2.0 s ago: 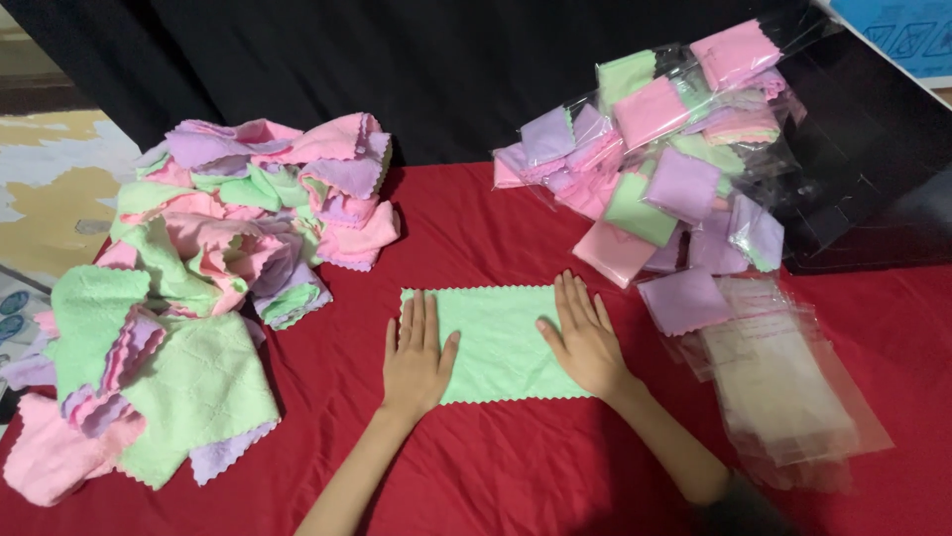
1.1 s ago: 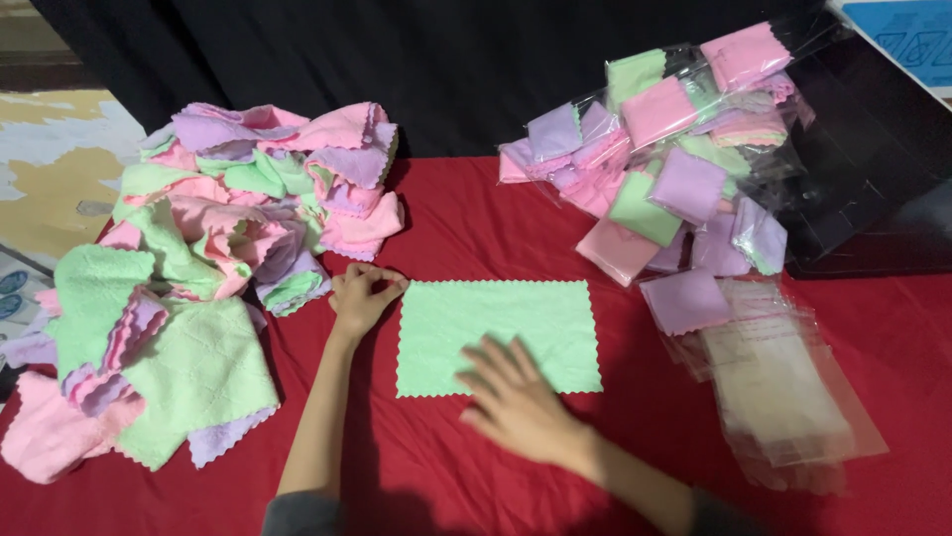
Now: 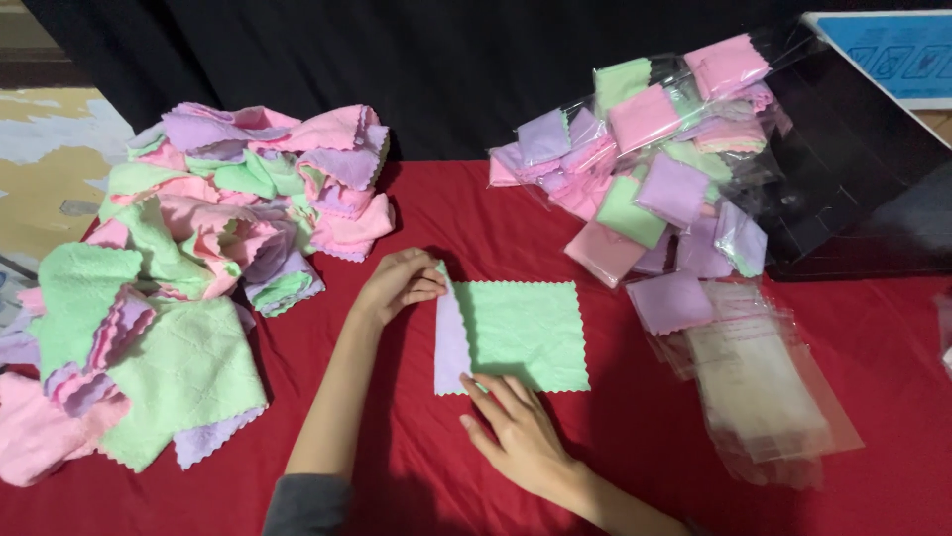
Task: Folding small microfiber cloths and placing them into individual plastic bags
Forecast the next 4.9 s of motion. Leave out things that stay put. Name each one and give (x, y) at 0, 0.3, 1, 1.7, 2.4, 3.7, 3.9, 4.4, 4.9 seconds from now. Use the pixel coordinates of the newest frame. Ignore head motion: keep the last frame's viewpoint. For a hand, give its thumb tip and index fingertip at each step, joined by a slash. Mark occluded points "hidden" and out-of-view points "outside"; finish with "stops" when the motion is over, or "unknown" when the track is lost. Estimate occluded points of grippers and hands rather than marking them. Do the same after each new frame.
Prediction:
green and lavender microfiber cloth: (509, 337) (514, 337) (523, 336) (526, 335) (521, 334) (493, 339) (492, 339) (492, 338) (492, 322)
left hand: (433, 260)/(435, 264) (477, 264)/(476, 270) (504, 273)/(501, 277) (493, 344)/(483, 296) (540, 391)/(533, 339) (482, 379)/(483, 364) (472, 386)/(477, 353) (479, 404)/(471, 360) (479, 354)/(476, 339)
right hand: (464, 419)/(462, 376) (501, 409)/(494, 378) (522, 390)/(512, 383) (522, 392)/(512, 383) (571, 352)/(567, 328) (470, 284)/(477, 271) (466, 293)/(472, 281) (534, 315)/(502, 299) (524, 351)/(515, 338)

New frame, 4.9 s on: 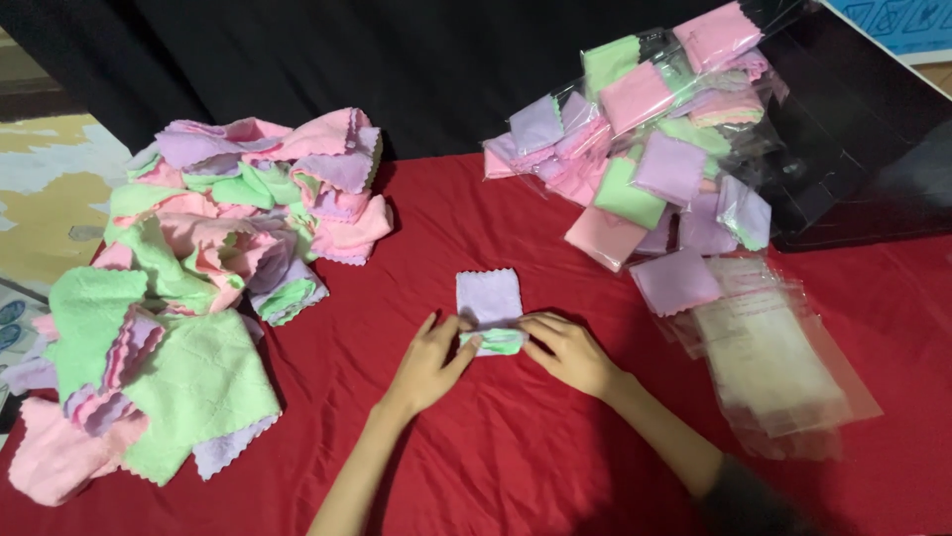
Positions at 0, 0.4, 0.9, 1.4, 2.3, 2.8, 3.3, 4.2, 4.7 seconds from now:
green and lavender microfiber cloth: (489, 313) (489, 302) (486, 298) stops
clear plastic bag: hidden hidden hidden hidden (811, 365) (803, 349) (574, 289) (500, 347) (504, 342)
left hand: (479, 345)/(475, 331) (461, 316)/(464, 309) (462, 290)/(456, 308) (461, 293)/(455, 283) (448, 302)/(445, 286) (447, 303)/(444, 286) (474, 299)/(460, 264) (481, 309)/(483, 311) (477, 308)/(475, 286)
right hand: (523, 339)/(514, 327) (518, 306)/(519, 307) (511, 290)/(525, 296) (514, 293)/(512, 280) (754, 359)/(763, 320) (833, 310)/(834, 290) (597, 260)/(565, 250) (499, 333)/(489, 305) (518, 323)/(523, 292)

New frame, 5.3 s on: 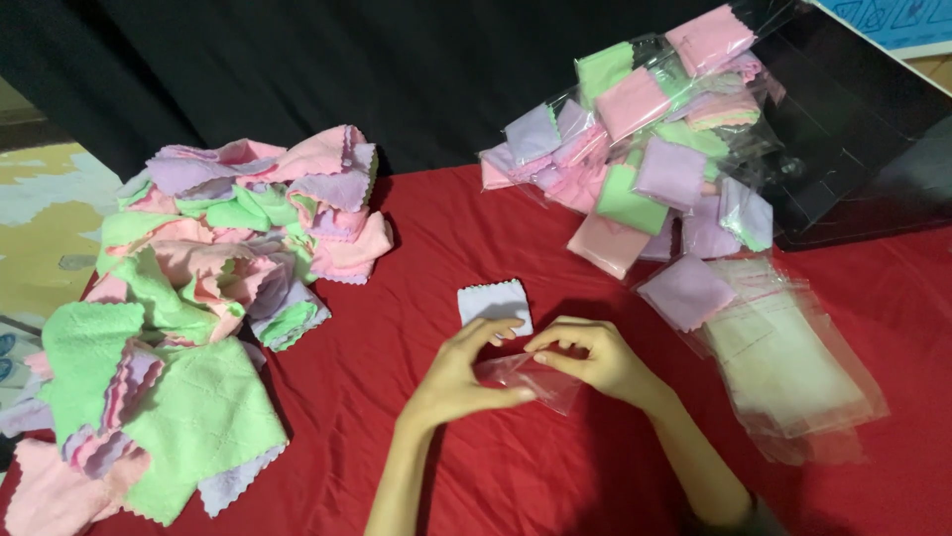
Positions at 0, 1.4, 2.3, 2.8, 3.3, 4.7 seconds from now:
clear plastic bag: (528, 375) (494, 320) (474, 306) (484, 296) (506, 293) (402, 304)
left hand: (531, 400)/(524, 323) (491, 327)/(497, 323) (472, 314)/(472, 315) (490, 319)/(493, 307) (489, 320)/(490, 300) (395, 305)/(397, 287)
right hand: (535, 358)/(526, 351) (534, 323)/(523, 322) (522, 344)/(517, 337) (548, 319)/(526, 299) (544, 328)/(532, 282) (508, 329)/(512, 297)

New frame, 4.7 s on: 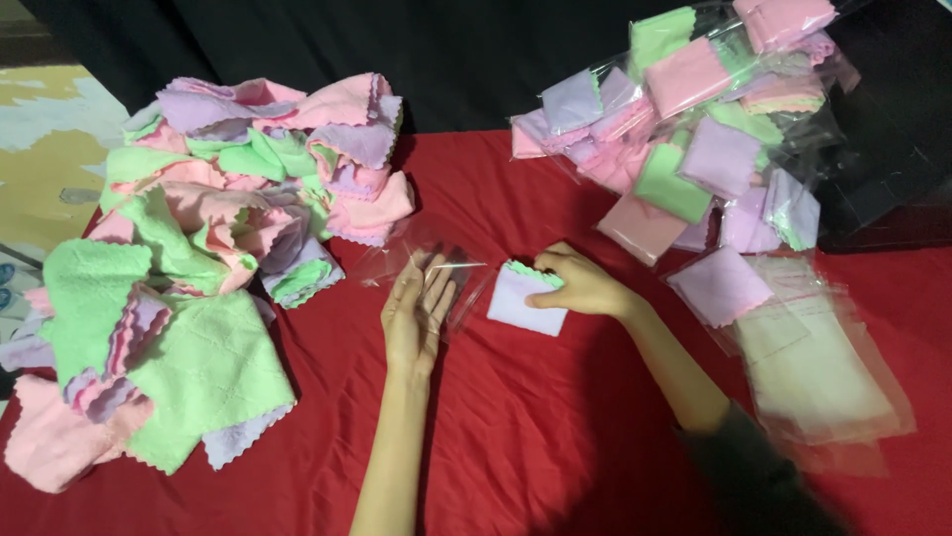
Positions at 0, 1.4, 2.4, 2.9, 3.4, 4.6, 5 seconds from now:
green and lavender microfiber cloth: (528, 299) (574, 313) (553, 337) (567, 342) (548, 311) (520, 318) (545, 301)
clear plastic bag: (424, 272) (498, 280) (511, 274) (537, 282) (524, 275) (521, 281) (549, 283)
left hand: (417, 274)/(420, 254) (498, 292)/(501, 268) (529, 318)/(496, 258) (546, 331)/(522, 264) (531, 315)/(496, 261) (473, 291)/(508, 258) (507, 304)/(561, 293)
right hand: (531, 309)/(537, 276) (562, 305)/(566, 300) (572, 312)/(571, 326) (580, 315)/(596, 300) (580, 330)/(604, 279) (529, 359)/(511, 331) (548, 344)/(536, 309)

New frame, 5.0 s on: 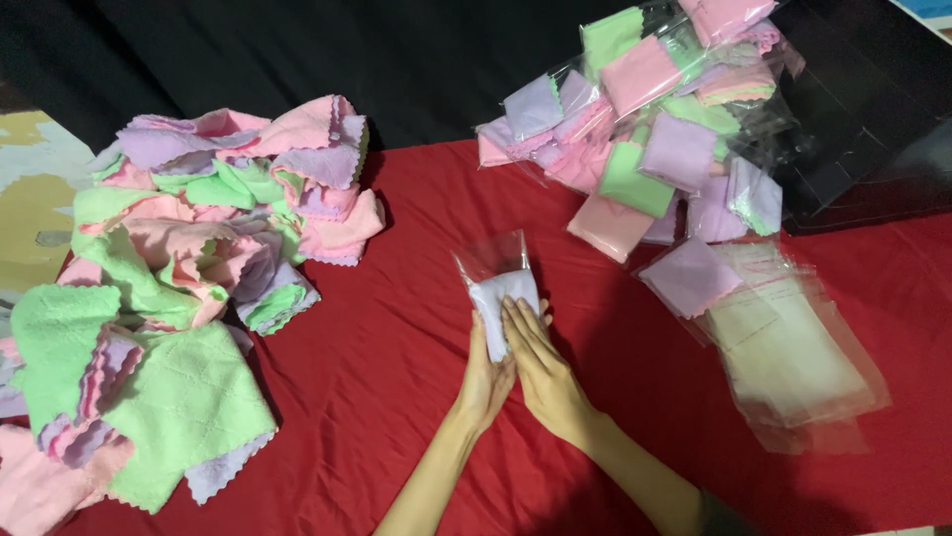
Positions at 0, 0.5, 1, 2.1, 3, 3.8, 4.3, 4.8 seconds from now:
green and lavender microfiber cloth: (504, 308) (531, 291) (500, 317) (520, 311) (671, 142) stops
clear plastic bag: (500, 292) (534, 298) (521, 330) (543, 302) (692, 132) stops
green and pink microfiber cloth: (178, 250) (178, 250) (178, 250) (178, 250) (178, 250) (178, 250) (174, 248) (91, 162)
left hand: (477, 313)/(531, 297) (535, 322)/(529, 304) (487, 319)/(478, 277) (454, 302)/(454, 286) (363, 309)/(341, 287) (350, 305)/(333, 287) (192, 250)/(174, 215) outside
right hand: (520, 350)/(504, 316) (537, 332)/(535, 289) (535, 340)/(528, 310) (549, 311)/(547, 300) (728, 102)/(806, 73) (472, 389)/(454, 350) stops

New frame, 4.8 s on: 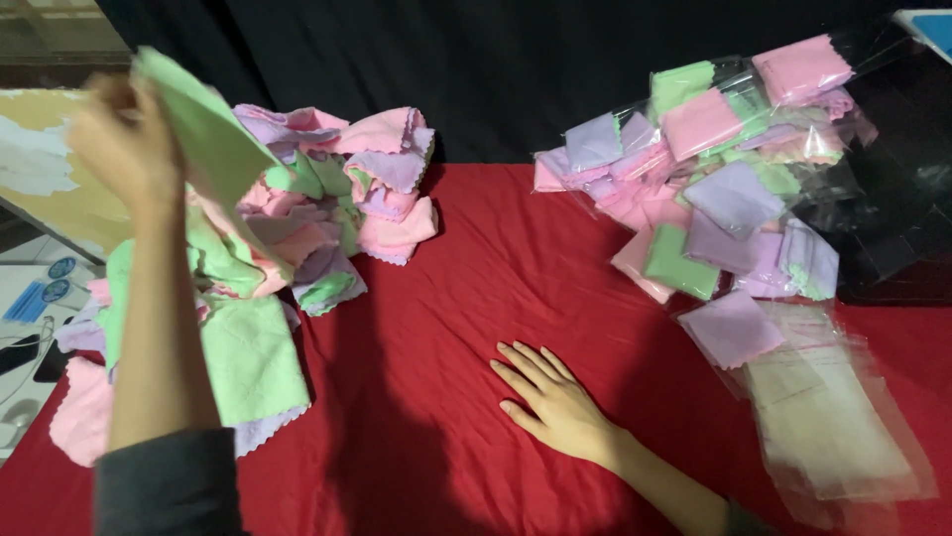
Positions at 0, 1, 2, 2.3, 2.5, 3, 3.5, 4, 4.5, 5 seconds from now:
green and pink microfiber cloth: (205, 141) (527, 355) (520, 346) (519, 343) (515, 337) (517, 335) (516, 337) (513, 344) (515, 341) (519, 337)
left hand: (137, 76)/(145, 102) (510, 370)/(514, 351) (434, 328)/(422, 322) (429, 293)/(433, 294) (427, 276)/(432, 278) (459, 377)/(451, 349) (422, 383)/(430, 376) (425, 396)/(421, 389) (423, 292)/(418, 282) (423, 277)/(423, 268)
right hand: (504, 403)/(492, 363) (594, 337)/(593, 334) (612, 299)/(611, 279) (601, 313)/(603, 294) (600, 319)/(600, 294) (602, 381)/(599, 356) (612, 395)/(609, 387) (582, 407)/(575, 369) (438, 450)/(428, 407) (444, 405)/(444, 383)

